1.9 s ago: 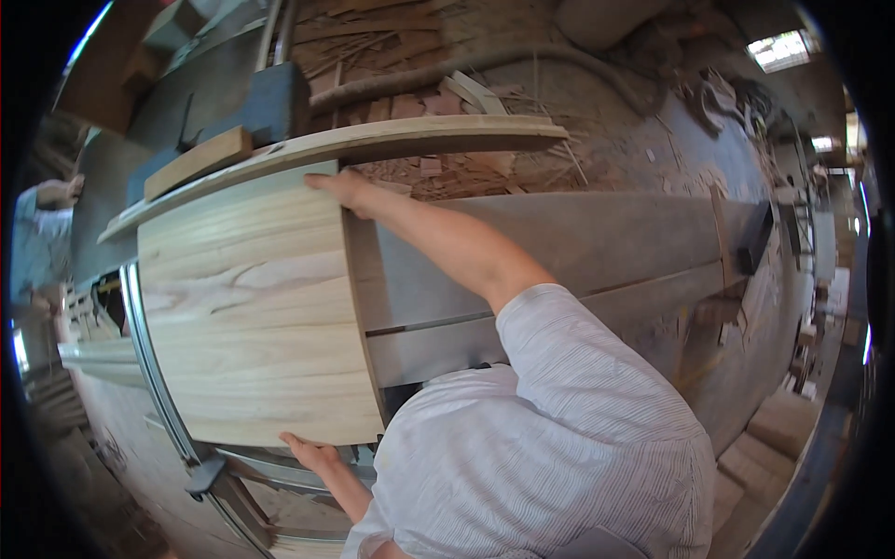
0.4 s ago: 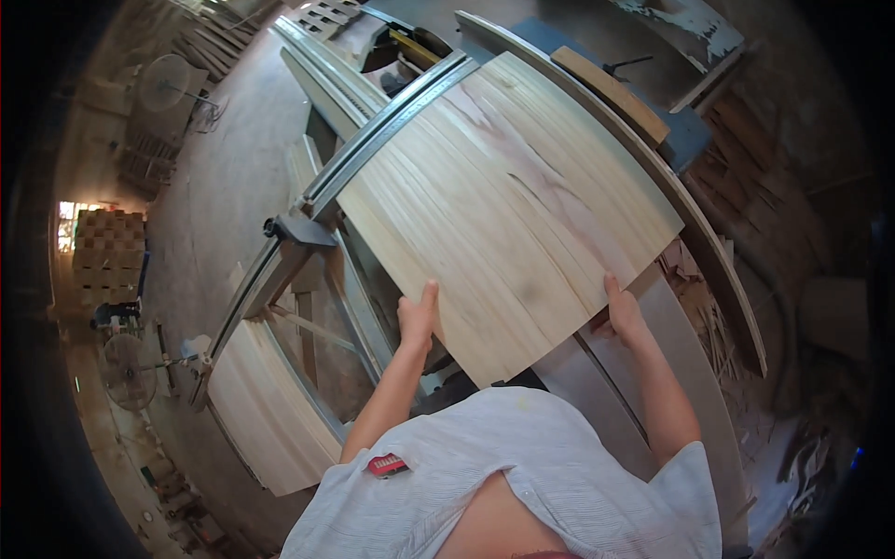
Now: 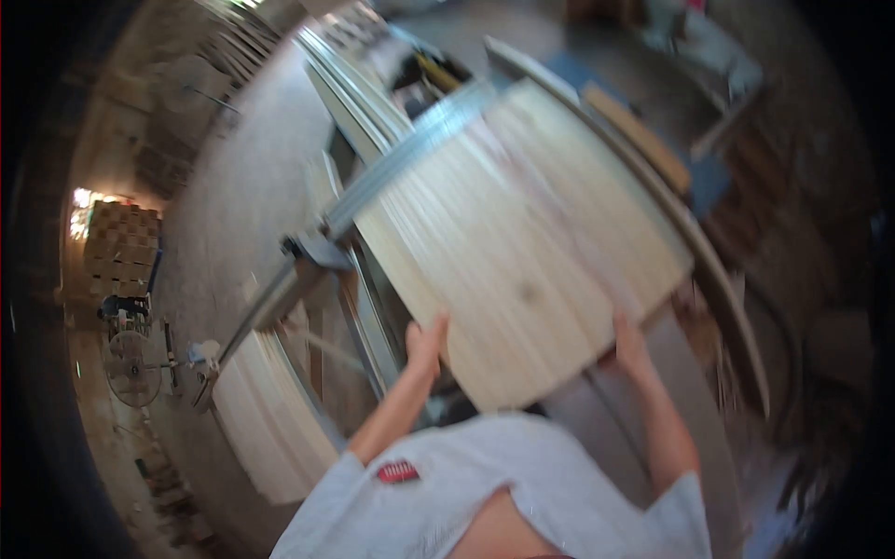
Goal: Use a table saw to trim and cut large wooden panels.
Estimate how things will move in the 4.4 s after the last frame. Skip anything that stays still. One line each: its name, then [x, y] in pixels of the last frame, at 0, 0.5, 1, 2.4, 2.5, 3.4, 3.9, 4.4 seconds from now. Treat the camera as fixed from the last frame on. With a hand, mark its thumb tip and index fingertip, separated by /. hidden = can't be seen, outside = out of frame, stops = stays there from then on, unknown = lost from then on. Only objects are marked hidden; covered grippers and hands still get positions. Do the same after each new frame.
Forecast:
large light wooden panel: [520, 238] [528, 260] [487, 215] [380, 142] [378, 136] [439, 166] [481, 214] [515, 253]
metal sliding saw table with crosscut fence: [604, 398] [598, 403] [556, 351] [446, 246] [440, 240] [481, 267] [522, 340] [565, 400]
left hand: [450, 321]/[440, 328] [445, 323]/[439, 329] [403, 272]/[402, 280] [323, 236]/[323, 243] [320, 233]/[320, 240] [396, 265]/[397, 272] [407, 290]/[417, 294] [447, 306]/[450, 304]
right hand: [625, 327]/[612, 342] [618, 322]/[606, 358] [569, 266]/[565, 314] [455, 140]/[457, 175] [446, 141]/[453, 167] [506, 195]/[515, 202] [563, 268]/[572, 273] [603, 310]/[608, 315]

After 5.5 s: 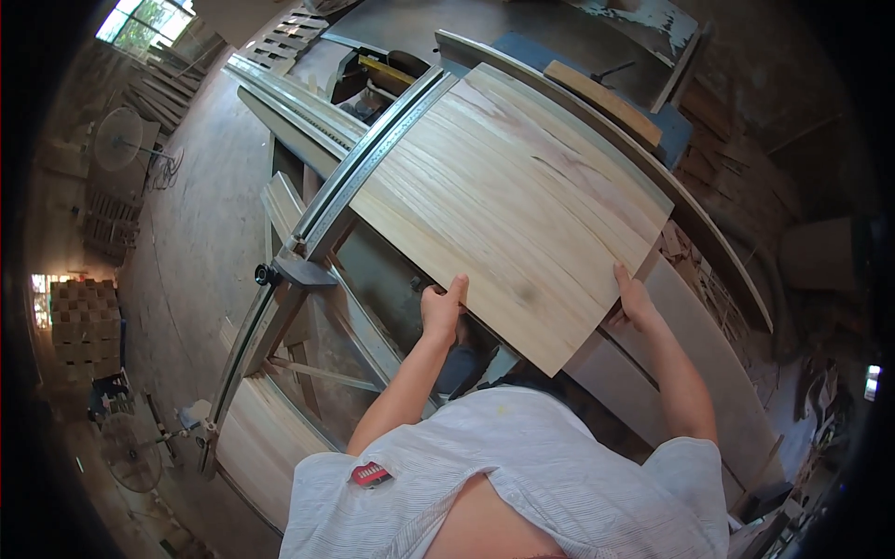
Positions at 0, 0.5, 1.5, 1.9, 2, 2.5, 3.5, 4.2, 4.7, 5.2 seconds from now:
large light wooden panel: [510, 212] [493, 216] [416, 171] [394, 158] [385, 152] [360, 142] [572, 287] [567, 323] [576, 303] [589, 300]
metal sliding saw table with crosscut fence: [615, 361] [610, 361] [482, 263] [440, 236] [431, 230] [407, 213] [681, 371] [642, 438] stops
left hand: [459, 274]/[453, 283] [427, 274]/[421, 284] [393, 243]/[391, 251] [349, 259]/[349, 271] [343, 253]/[345, 265] [332, 231]/[334, 242] [500, 369]/[487, 374] [510, 361]/[492, 360] [522, 329]/[498, 337] [536, 330]/[516, 335]
right hand: [617, 262]/[609, 297] [592, 269]/[587, 301] [482, 198]/[489, 237] [438, 169]/[447, 199] [432, 161]/[440, 189] [414, 143]/[423, 165] [611, 307]/[613, 302] [634, 376]/[636, 371] [647, 355]/[648, 352] [656, 349]/[654, 347]

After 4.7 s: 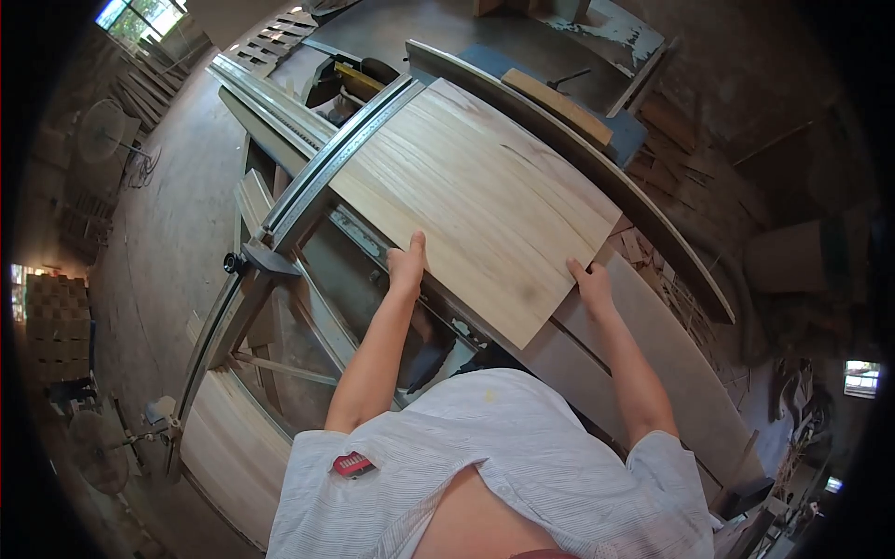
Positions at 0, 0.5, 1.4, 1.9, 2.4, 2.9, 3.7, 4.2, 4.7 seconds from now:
large light wooden panel: [475, 204] [490, 201] [454, 162] [406, 126] [354, 107] [301, 94] [365, 86] [576, 135] [562, 202]
metal sliding saw table with crosscut fence: [573, 349] [573, 349] [553, 302] [487, 230] [403, 186] [335, 166] [397, 176] [582, 266] [643, 310]
left hand: [419, 233]/[403, 254] [432, 230]/[417, 247] [396, 189]/[379, 210] [351, 148]/[340, 171] [336, 149]/[333, 164] [260, 201]/[259, 215] [316, 184]/[312, 195] [481, 222]/[470, 231] [455, 289]/[448, 287]
right hand: [570, 262]/[575, 268] [581, 256]/[583, 263] [537, 218]/[536, 263] [472, 161]/[476, 207] [401, 126]/[409, 164] [331, 103]/[338, 132] [394, 115]/[410, 127] [599, 194]/[605, 207] [587, 248]/[592, 255]

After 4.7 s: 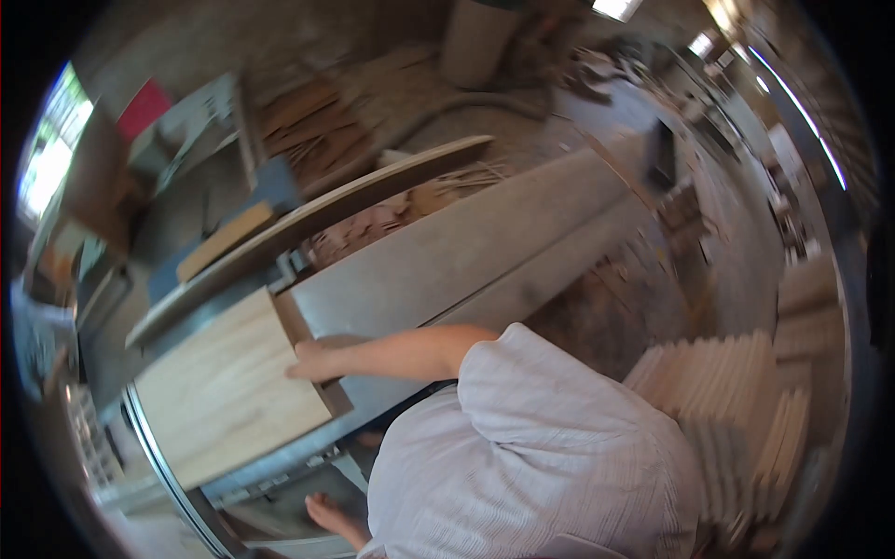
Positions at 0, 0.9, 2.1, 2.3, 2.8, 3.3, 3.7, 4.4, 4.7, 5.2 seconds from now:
large light wooden panel: [231, 386] [255, 344] [190, 406] [183, 388] [159, 418] [148, 448] [156, 446] [163, 453] [162, 437] [161, 427]
metal sliding saw table with crosscut fence: [385, 319] [428, 376] [329, 432] [306, 402] [276, 437] [235, 467] [248, 458] [251, 455] [254, 443] [262, 434]
left hand: [303, 498]/[304, 494] [264, 406]/[247, 407] [208, 460]/[202, 468] [194, 443]/[192, 451] [174, 458]/[172, 465] [177, 480]/[175, 485] [248, 531]/[256, 533] [249, 525]/[263, 526] [256, 520]/[271, 520] [267, 523]/[285, 524]
right hand: [284, 375]/[302, 358] [359, 319]/[371, 314] [261, 375]/[302, 389] [250, 359]/[290, 372] [207, 394]/[246, 403] [177, 436]/[211, 440] [181, 432]/[209, 435] [187, 433]/[201, 426] [193, 424]/[207, 418] [200, 408]/[214, 400]

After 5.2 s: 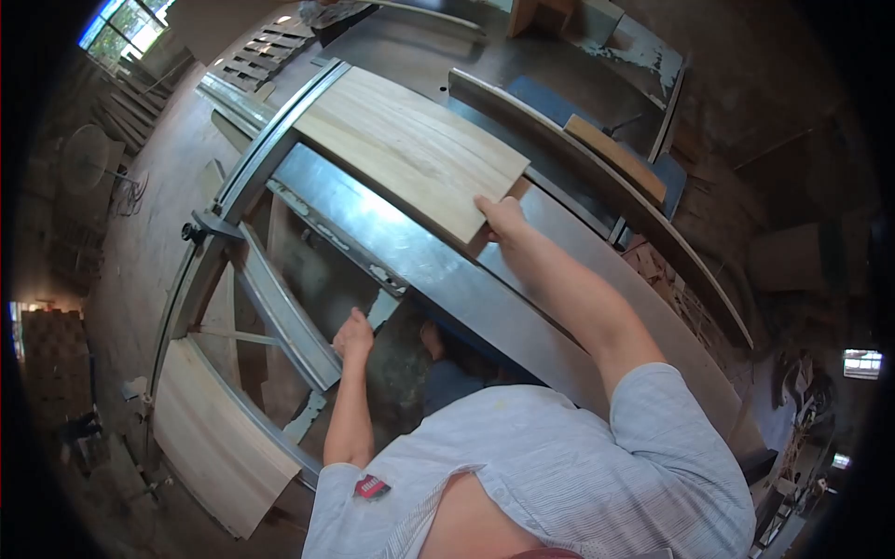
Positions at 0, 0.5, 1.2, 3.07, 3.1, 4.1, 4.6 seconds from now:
large light wooden panel: [413, 151] [547, 250] [637, 285] [486, 167] [481, 164] [385, 136] [386, 131]
metal sliding saw table with crosscut fence: [475, 279] [597, 380] [660, 400] [533, 308] [528, 305] [423, 233] [421, 229]
left hand: [353, 311]/[356, 326] [455, 327]/[437, 314] [606, 302]/[578, 286] [501, 230]/[474, 217] [495, 225]/[468, 212] [324, 271]/[326, 287] [324, 269]/[327, 284]
right hand: [473, 199]/[481, 210] [611, 317]/[610, 328] [683, 345]/[677, 350] [545, 233]/[548, 276] [540, 229]/[543, 272] [430, 161]/[436, 193] [424, 169]/[433, 184]

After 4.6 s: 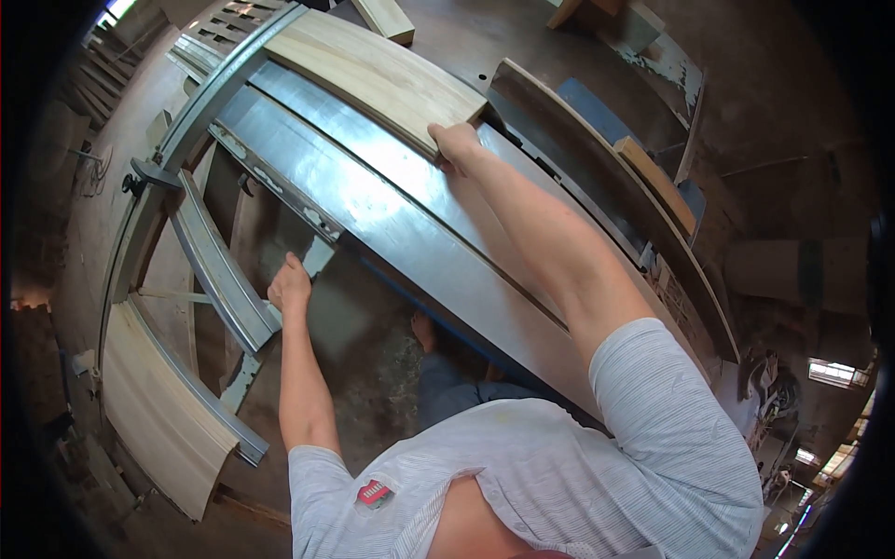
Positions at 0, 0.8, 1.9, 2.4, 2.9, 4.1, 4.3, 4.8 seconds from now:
large light wooden panel: [378, 77] [483, 141] [616, 205] [604, 190] [614, 193] [459, 71] [425, 53] [369, 43]
metal sliding saw table with crosscut fence: [427, 210] [555, 323] [682, 358] [682, 358] [672, 343] [550, 257] [505, 228] [459, 213]
left hand: [287, 256]/[291, 273] [386, 352]/[383, 361] [582, 199]/[545, 180] [571, 186]/[533, 170] [571, 182]/[538, 164] [493, 122]/[458, 113] [452, 90]/[421, 85] [403, 70]/[379, 77]
right hand: [424, 128]/[433, 148] [554, 228]/[551, 234] [669, 287]/[660, 291] [660, 283]/[647, 314] [663, 279]/[650, 313] [537, 206]/[535, 231] [552, 264]/[547, 272] [587, 316]/[581, 319]

